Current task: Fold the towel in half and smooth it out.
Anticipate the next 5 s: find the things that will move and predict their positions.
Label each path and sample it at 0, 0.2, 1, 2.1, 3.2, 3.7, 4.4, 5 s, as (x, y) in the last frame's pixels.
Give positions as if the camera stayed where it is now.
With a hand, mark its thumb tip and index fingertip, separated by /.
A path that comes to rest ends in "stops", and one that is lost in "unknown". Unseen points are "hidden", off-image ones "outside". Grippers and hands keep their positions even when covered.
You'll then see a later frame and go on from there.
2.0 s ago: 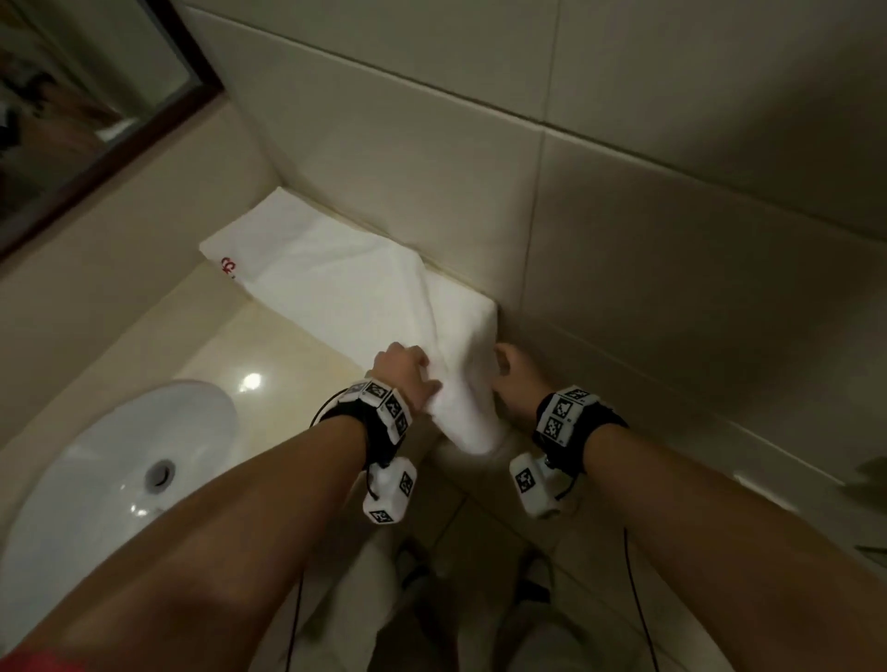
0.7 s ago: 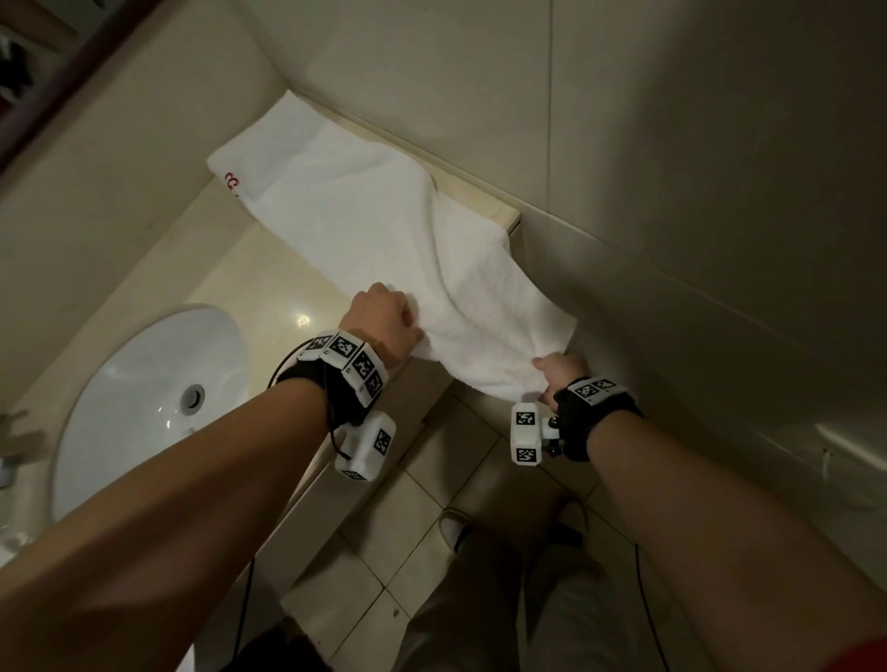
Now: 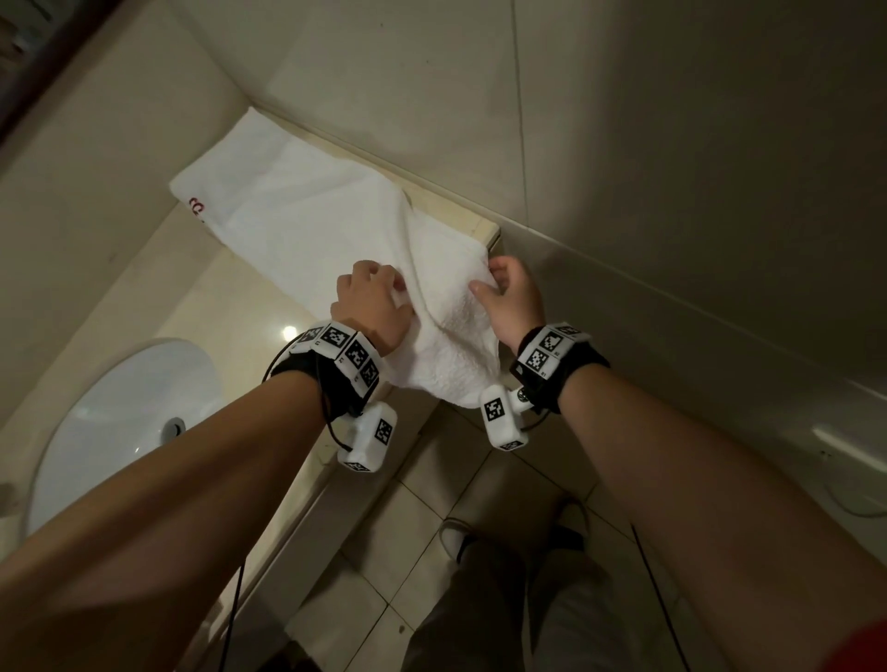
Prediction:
white towel with red logo: (349, 242) (351, 242) (348, 248) (339, 240) (345, 225) (343, 232) (344, 231) (336, 221)
left hand: (405, 302)/(400, 286) (406, 299)/(399, 283) (428, 317)/(407, 300) (414, 318)/(402, 323) (336, 224)/(337, 206) (338, 189)/(333, 170) (343, 185)/(324, 158) (420, 258)/(407, 215)
right hand: (473, 281)/(486, 266) (472, 277)/(488, 275) (477, 286)/(488, 265) (488, 252)/(477, 226) (398, 261)/(377, 224) (379, 280)/(361, 245) (388, 270)/(394, 221) (451, 298)/(448, 264)

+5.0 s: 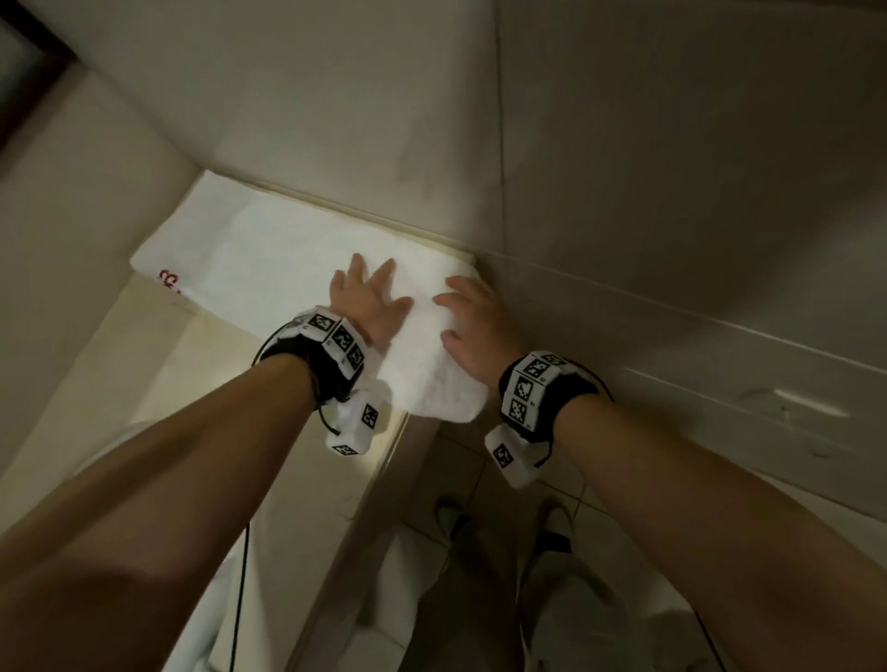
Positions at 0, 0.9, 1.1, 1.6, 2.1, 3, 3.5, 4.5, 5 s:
white towel with red logo: (322, 274) (344, 294) (348, 296) (357, 299) (359, 300) (341, 286) (316, 282) (284, 284) (284, 283)
left hand: (409, 296)/(387, 258) (455, 332)/(428, 280) (457, 338)/(429, 280) (451, 380)/(451, 292) (452, 380)/(451, 290) (468, 351)/(450, 288) (386, 340)/(369, 322) (194, 302)/(194, 311) (198, 284)/(197, 305)
right hand: (446, 330)/(437, 298) (474, 400)/(477, 396) (476, 410)/(473, 408) (496, 411)/(495, 413) (497, 419)/(496, 430) (470, 364)/(482, 344) (457, 306)/(458, 282) (258, 213)/(270, 191) (256, 218)/(262, 200)

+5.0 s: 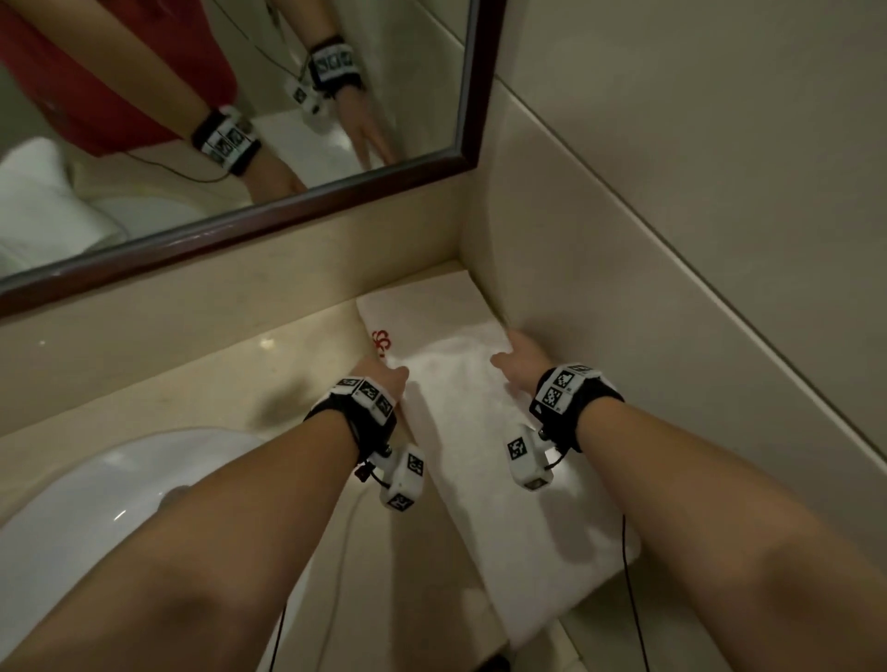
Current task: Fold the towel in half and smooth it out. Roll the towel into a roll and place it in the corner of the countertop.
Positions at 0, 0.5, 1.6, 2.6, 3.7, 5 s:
white towel with red logo: (471, 423) (456, 430) (436, 440) (448, 440) (444, 438) (433, 431)
left hand: (406, 369)/(393, 387) (374, 387)/(370, 388) (350, 401)/(350, 396) (330, 369)/(330, 347) (360, 366)/(354, 351) (344, 314)/(340, 320)
right hand: (492, 356)/(498, 335) (478, 349)/(485, 347) (454, 348)/(461, 333) (456, 328)/(443, 312) (458, 330)/(448, 311) (424, 291)/(426, 284)

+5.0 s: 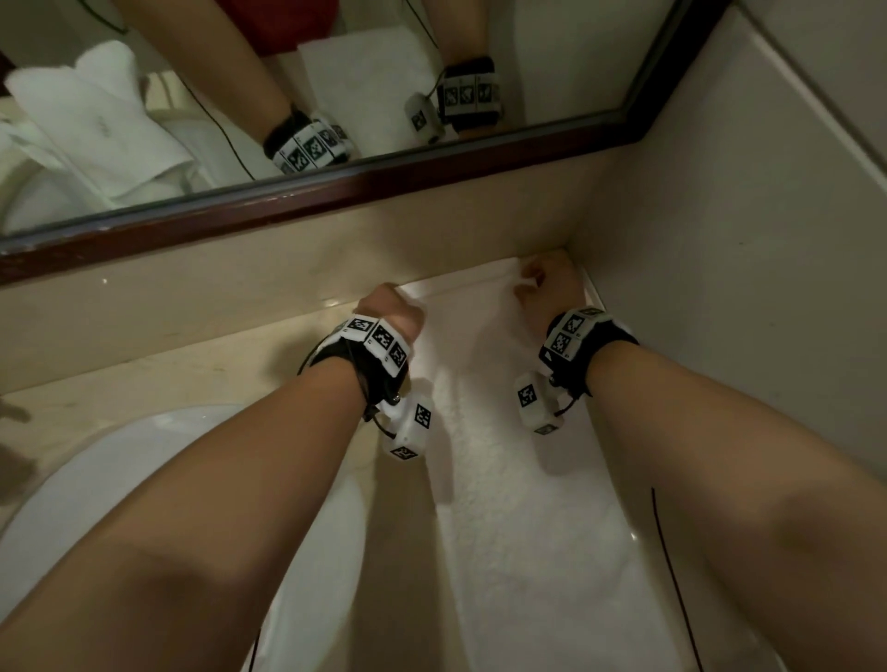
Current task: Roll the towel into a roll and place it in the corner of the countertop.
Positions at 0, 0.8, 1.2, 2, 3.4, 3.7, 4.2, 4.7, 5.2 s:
white towel with red logo: (506, 457) (515, 482) (543, 546) (567, 629) (567, 650) (567, 654) (567, 644) outside outside
left hand: (424, 303)/(417, 307) (415, 342)/(385, 319) (469, 519)/(459, 480) outside outside outside outside outside outside
right hand: (520, 286)/(523, 277) (559, 375)/(575, 333) (629, 526)/(626, 469) outside outside outside outside outside outside

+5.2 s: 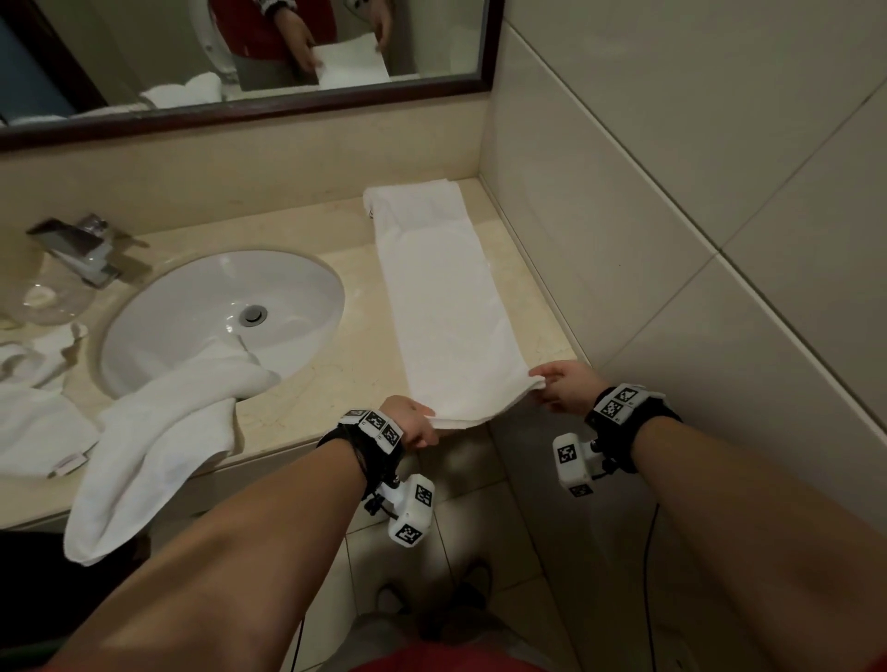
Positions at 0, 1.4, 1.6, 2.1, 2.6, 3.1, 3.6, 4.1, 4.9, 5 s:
white towel with red logo: (441, 298) (444, 294) (444, 292) (443, 295) (444, 295) (443, 292) (443, 287) (438, 281) (435, 275) (435, 274)
left hand: (431, 442)/(435, 426) (426, 384)/(436, 385) (445, 390)/(447, 387) (437, 405)/(443, 386) (452, 417)/(438, 389) (438, 414)/(435, 389) (440, 395)/(442, 377) (446, 385)/(445, 367) (421, 366)/(429, 357) (423, 370)/(433, 365)
right hand: (539, 395)/(528, 379) (519, 372)/(517, 369) (520, 377)/(517, 373) (507, 389)/(492, 382) (496, 422)/(497, 385) (509, 408)/(497, 386) (504, 397)/(482, 371) (500, 380)/(485, 369) (491, 350)/(480, 337) (492, 348)/(482, 333)

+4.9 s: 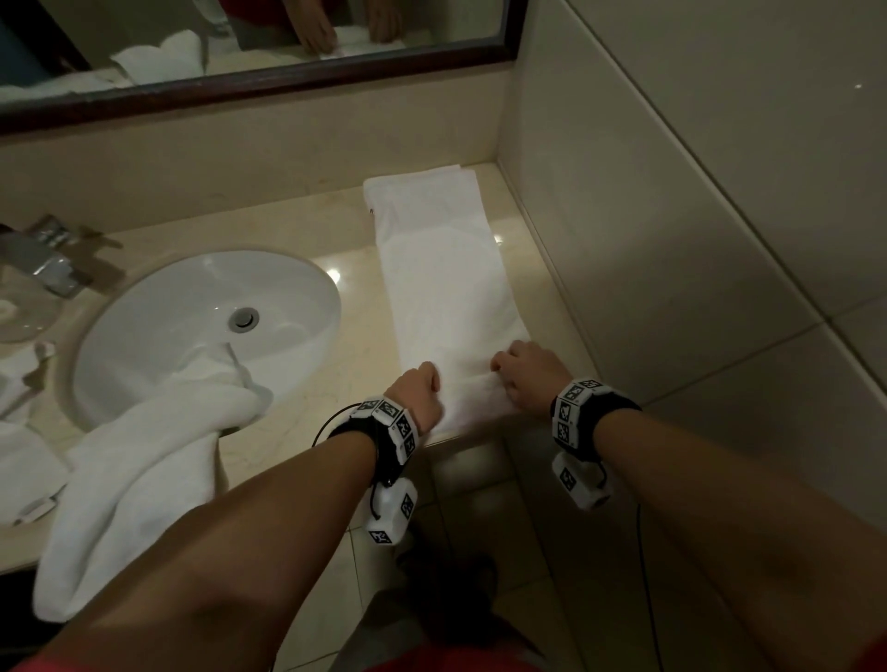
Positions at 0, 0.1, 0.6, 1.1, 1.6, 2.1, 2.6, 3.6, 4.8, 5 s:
left hand: (426, 403)/(435, 392) (428, 407)/(440, 403) (450, 427)/(446, 392) (443, 425)/(445, 393) (454, 422)/(441, 398) (434, 384)/(436, 386) (427, 383)/(431, 380) (441, 412)/(444, 377) (436, 400)/(431, 380) (434, 390)/(435, 376)
right hand: (507, 383)/(495, 365) (509, 380)/(497, 361) (519, 420)/(501, 385) (516, 411)/(503, 388) (511, 398)/(498, 380) (498, 380)/(489, 368) (494, 364)/(486, 361) (514, 409)/(494, 371) (491, 402)/(482, 373) (487, 392)/(480, 370)

